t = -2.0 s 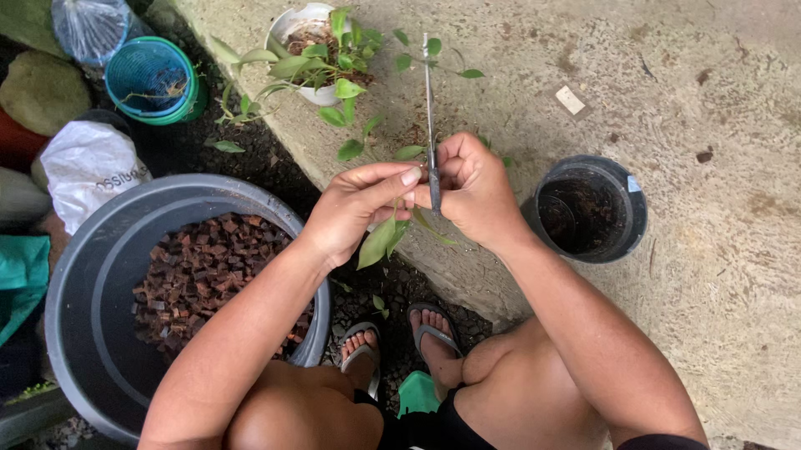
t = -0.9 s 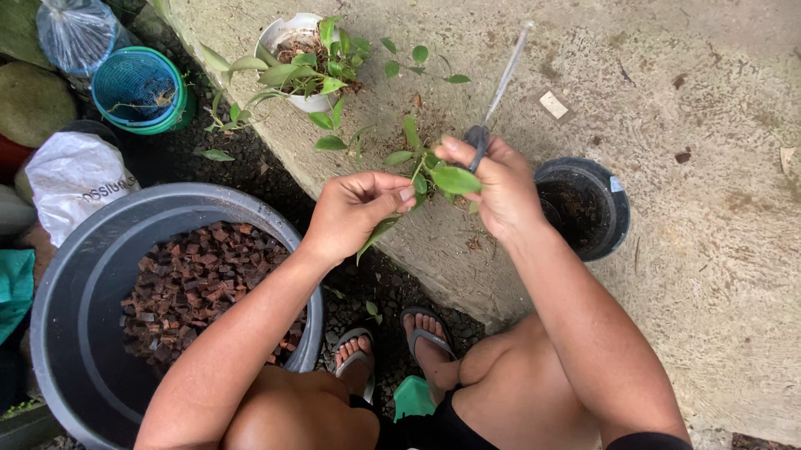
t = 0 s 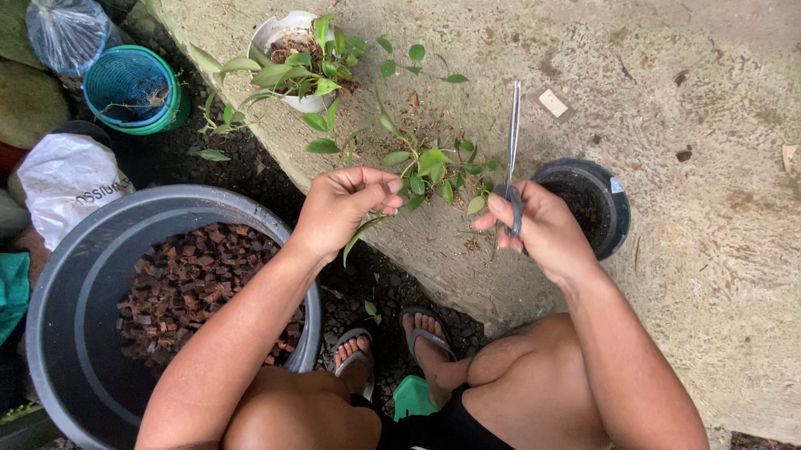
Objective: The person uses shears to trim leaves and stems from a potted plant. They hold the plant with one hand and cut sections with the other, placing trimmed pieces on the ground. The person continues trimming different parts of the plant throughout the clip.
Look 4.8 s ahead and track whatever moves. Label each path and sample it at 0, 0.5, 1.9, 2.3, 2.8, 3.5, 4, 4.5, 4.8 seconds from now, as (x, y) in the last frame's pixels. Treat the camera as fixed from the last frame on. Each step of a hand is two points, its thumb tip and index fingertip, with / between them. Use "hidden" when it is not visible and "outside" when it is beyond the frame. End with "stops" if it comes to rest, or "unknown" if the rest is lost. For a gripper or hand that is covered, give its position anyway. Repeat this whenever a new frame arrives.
gray-handled metal scissors: (511, 172) (498, 243) (471, 287) (436, 290) (430, 218) (452, 182) (433, 136) (463, 129) (470, 197)
leafy trailing vine of the plant: (396, 188) (390, 200) (421, 238) (409, 205) (404, 197) (399, 194) (390, 172) (382, 183) (383, 221)
left hand: (386, 189)/(396, 183) (387, 200)/(398, 196) (430, 245)/(435, 245) (412, 205)/(414, 203) (406, 202)/(409, 198) (400, 188)/(406, 182) (391, 170)/(399, 163) (345, 161)/(363, 187) (386, 208)/(422, 223)
right hand: (492, 196)/(492, 200) (480, 278)/(485, 272) (467, 276)/(453, 291) (424, 303)/(433, 318) (427, 228)/(426, 252) (429, 210)/(437, 215) (409, 180)/(435, 160) (418, 171)/(440, 151) (428, 226)/(453, 208)

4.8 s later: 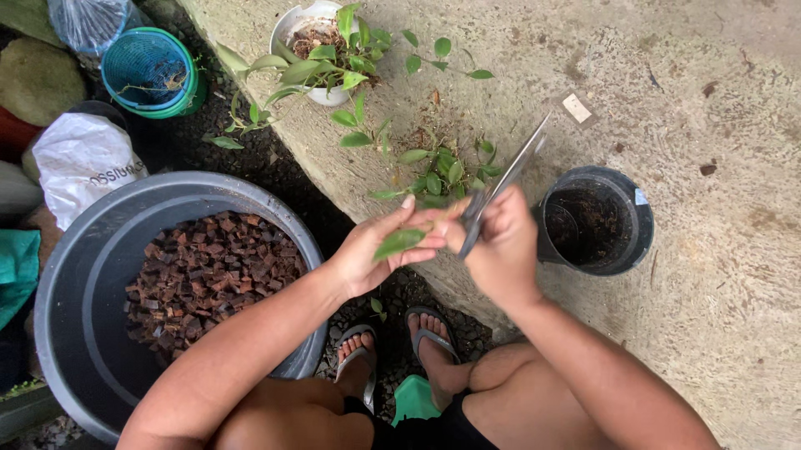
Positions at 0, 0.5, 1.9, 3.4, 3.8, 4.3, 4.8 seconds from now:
gray-handled metal scissors: (492, 196) (446, 268) (413, 180) (447, 286) (438, 286) (447, 294) (482, 278)
leafy trailing vine of the plant: (400, 215) (372, 227) (389, 216) (411, 212) (420, 222) (415, 218) (414, 210)
left hand: (404, 203)/(438, 220) (381, 242)/(388, 235) (395, 244)/(406, 238) (429, 226)/(428, 224) (436, 239)/(434, 239) (433, 232)/(432, 231) (429, 225)/(434, 219)
right hand: (447, 223)/(473, 206) (432, 290)/(448, 261) (398, 213)/(413, 200) (437, 298)/(425, 311) (423, 294)/(416, 306) (436, 295)/(425, 305) (486, 292)/(457, 309)

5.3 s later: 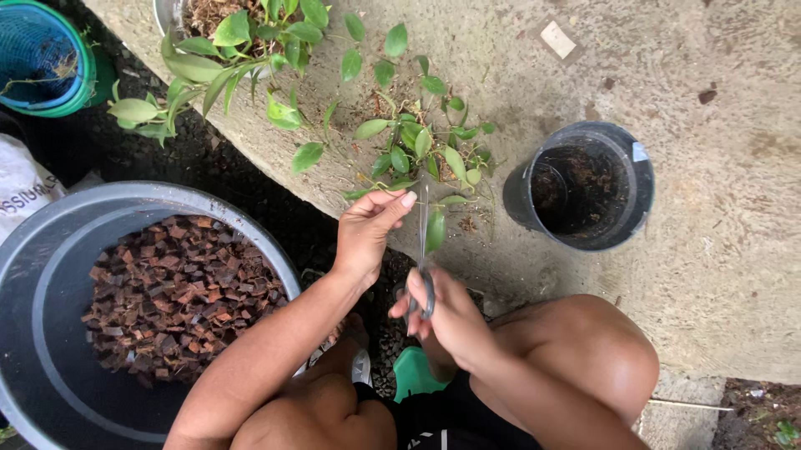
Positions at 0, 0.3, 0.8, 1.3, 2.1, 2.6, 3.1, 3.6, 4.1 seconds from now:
gray-handled metal scissors: (423, 256) (421, 218) (430, 197) (421, 191) (414, 187) (469, 155) (463, 162) (491, 145) (481, 154)
leafy trailing vine of the plant: (388, 190) (384, 184) (378, 153) (383, 155) (382, 158) (384, 177) (385, 192) (384, 177) (379, 179)
left hand: (407, 201)/(405, 196) (400, 194)/(401, 186) (403, 177)/(403, 160) (401, 166)/(394, 158) (400, 171)/(398, 162) (405, 191)/(404, 177) (410, 203)/(387, 180) (357, 183)/(359, 182) (376, 181)/(395, 176)
right hand: (416, 274)/(407, 292) (407, 237)/(410, 247) (416, 226)/(436, 229) (410, 218)/(427, 224) (401, 213)/(421, 224) (427, 199)/(449, 183) (421, 199)/(449, 180) (445, 177)/(471, 167) (432, 195)/(457, 179)

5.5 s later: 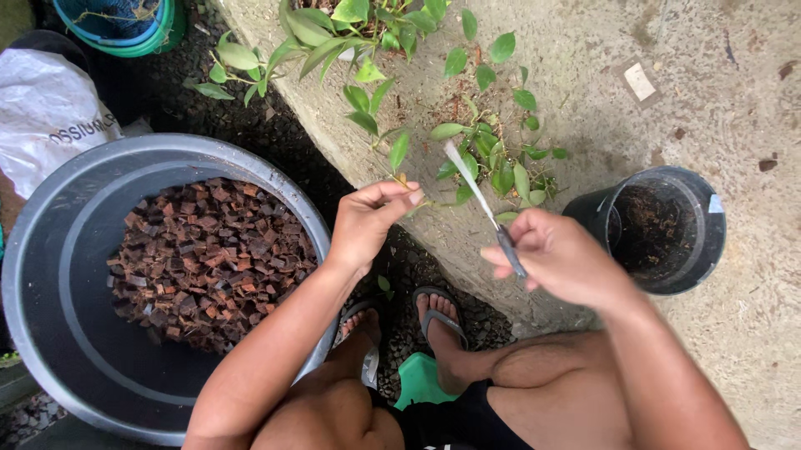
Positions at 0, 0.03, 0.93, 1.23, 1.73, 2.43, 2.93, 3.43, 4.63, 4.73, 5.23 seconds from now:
gray-handled metal scissors: (489, 216) (492, 214) (499, 225) (483, 228) (456, 234) (484, 253) (527, 202) (520, 191) (549, 173) (554, 176) (461, 243)
leafy trailing vine of the plant: (396, 176) (397, 175) (419, 170) (422, 177) (427, 186) (418, 175) (434, 172) (437, 172) (437, 154) (437, 154) (430, 155)
left hand: (414, 198)/(415, 191) (416, 196)/(417, 189) (418, 175)/(420, 176) (429, 181)/(431, 186) (439, 193)/(436, 198) (435, 191)/(433, 190) (443, 185)/(448, 184) (443, 182)/(452, 177) (427, 161)/(433, 155) stops
right hand: (486, 255)/(505, 252) (485, 250)/(499, 251) (478, 255)/(498, 247) (464, 257)/(485, 249) (436, 246)/(438, 253) (468, 258)/(456, 266) (473, 215)/(502, 208) (467, 207)/(490, 205) (497, 188)/(521, 188) (500, 188)/(524, 191) (468, 257)/(443, 273)

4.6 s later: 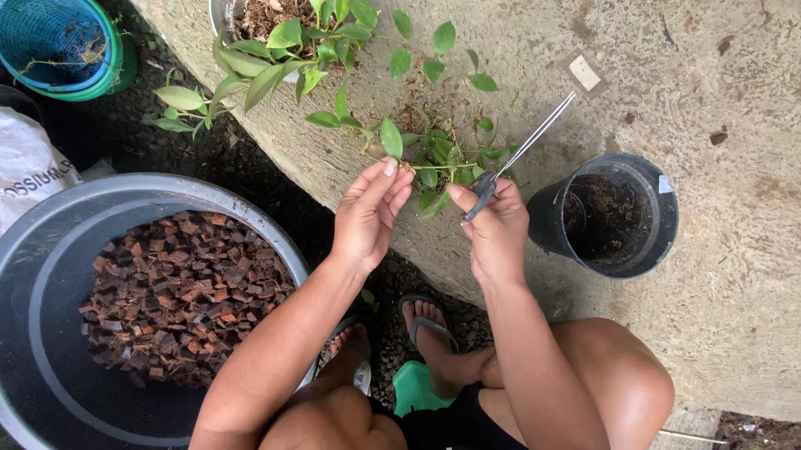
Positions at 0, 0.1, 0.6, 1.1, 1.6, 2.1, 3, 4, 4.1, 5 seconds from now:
gray-handled metal scissors: (504, 169) (511, 171) (429, 247) (424, 210) (424, 203) (428, 204) (474, 197) (413, 217) (411, 217) (382, 193)
leafy trailing vine of the plant: (396, 162) (396, 162) (389, 164) (384, 170) (385, 171) (385, 174) (370, 178) (369, 179) (369, 179) (339, 156)
left hand: (386, 170)/(393, 163) (384, 169)/(391, 162) (382, 170)/(388, 166) (382, 176)/(386, 174) (384, 174)/(386, 174) (383, 174)/(384, 177) (366, 180)/(377, 181) (366, 181)/(373, 181) (369, 179)/(375, 181) (345, 166)/(350, 168)
right hand: (457, 189)/(481, 186) (460, 189)/(484, 188) (435, 260)/(415, 278) (421, 222)/(411, 244) (415, 213)/(408, 235) (421, 213)/(413, 234) (455, 213)/(450, 217) (404, 231)/(399, 242) (402, 232)/(398, 242) (374, 208)/(374, 225)

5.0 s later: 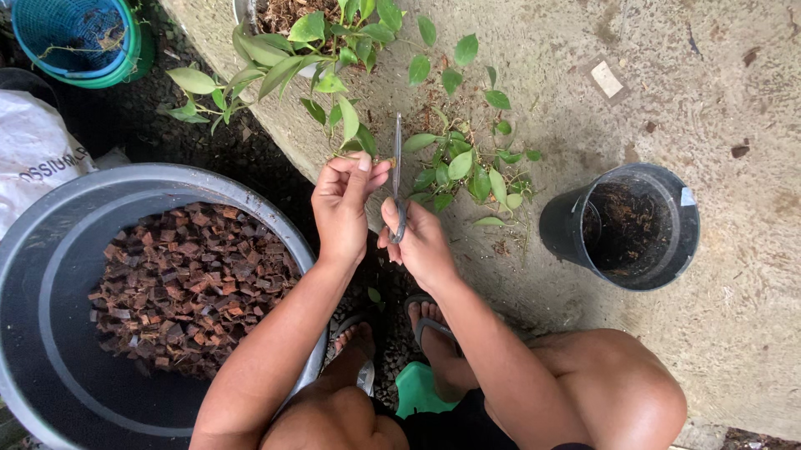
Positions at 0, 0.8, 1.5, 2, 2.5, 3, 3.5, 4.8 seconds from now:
gray-handled metal scissors: (397, 190) (417, 234) (414, 206) (393, 199) (411, 203) (422, 192) (407, 184) (427, 183)
leafy trailing vine of the plant: (357, 150) (357, 156) (359, 158) (359, 157) (352, 156) (351, 157) (355, 155) (357, 116)
left hand: (362, 161)/(367, 163) (367, 190)/(367, 178) (366, 193)/(362, 188) (366, 195)/(366, 187) (362, 197)/(354, 174) (364, 200)/(354, 174) (372, 200)/(351, 166) (393, 203)/(352, 167)
right hand: (388, 205)/(386, 223) (421, 268)/(432, 255) (418, 255)/(466, 213) (400, 242)/(446, 211) (423, 244)/(461, 209) (438, 237)/(475, 201) (425, 225)/(461, 186) (445, 222)/(493, 197)

